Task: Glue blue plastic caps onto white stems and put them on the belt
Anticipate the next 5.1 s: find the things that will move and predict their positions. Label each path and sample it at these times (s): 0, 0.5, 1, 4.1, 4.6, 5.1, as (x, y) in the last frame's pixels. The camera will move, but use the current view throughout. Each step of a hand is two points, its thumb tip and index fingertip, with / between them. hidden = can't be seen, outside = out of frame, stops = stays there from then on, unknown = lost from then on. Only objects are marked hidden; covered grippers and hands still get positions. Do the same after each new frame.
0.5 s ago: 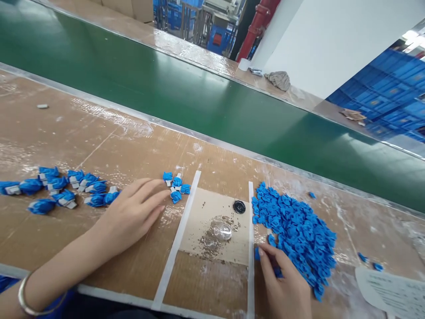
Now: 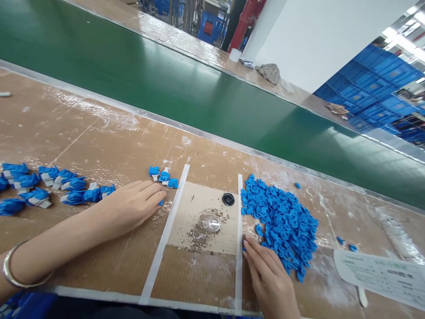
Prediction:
bunch of blue-and-white plastic pieces: (50, 187) (50, 187) (50, 187) outside hidden hidden
blue piece with white stem: (161, 201) (164, 224) (162, 222) hidden hidden hidden
left hand: (160, 203)/(164, 204) (167, 227)/(171, 218) (166, 226)/(170, 217) (33, 196)/(28, 181) outside unknown
right hand: (251, 259)/(242, 245) (243, 248)/(239, 241) (240, 250)/(240, 240) unknown

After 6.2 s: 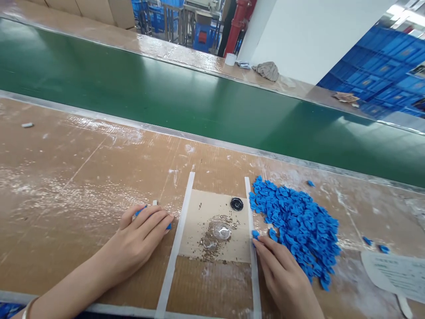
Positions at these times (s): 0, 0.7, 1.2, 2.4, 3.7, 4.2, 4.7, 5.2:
blue piece with white stem: (168, 225) (178, 248) (177, 248) (195, 268) (92, 212) stops
blue piece with white stem: (155, 206) (155, 213) (155, 213) (155, 213) hidden (176, 249) (191, 262) (203, 267)
blue plastic cap: hidden hidden (241, 247) (209, 269) hidden hidden hidden hidden
blue plastic cap: hidden hidden hidden hidden hidden (243, 244) (223, 245) (221, 265)
left hand: (165, 227)/(174, 220) (176, 254)/(184, 243) (177, 248)/(180, 240) (198, 270)/(201, 248) (150, 222)/(166, 216) (180, 255)/(188, 246) (196, 257)/(203, 247) (208, 260)/(212, 242)
right hand: (265, 258)/(253, 243) (274, 266)/(252, 250) (247, 254)/(241, 238) (214, 280)/(218, 255) unknown

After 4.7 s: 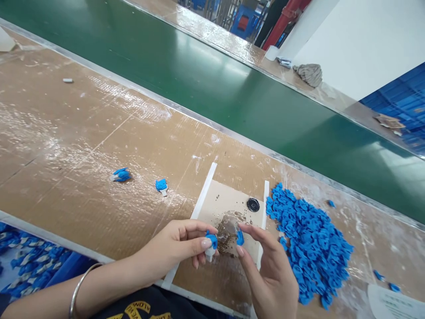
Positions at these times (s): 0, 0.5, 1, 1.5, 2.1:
blue piece with white stem: (211, 244) (225, 251) (218, 249) (150, 199) (103, 190)
blue plastic cap: (240, 237) (238, 254) hidden hidden hidden
left hand: (216, 240)/(218, 234) (230, 246)/(229, 231) (230, 262)/(229, 238) (151, 203)/(159, 198) (169, 191)/(166, 182)
right hand: (241, 246)/(249, 227) (238, 263)/(253, 245) (224, 270)/(232, 257) (282, 242)/(276, 235) (270, 262)/(258, 245)

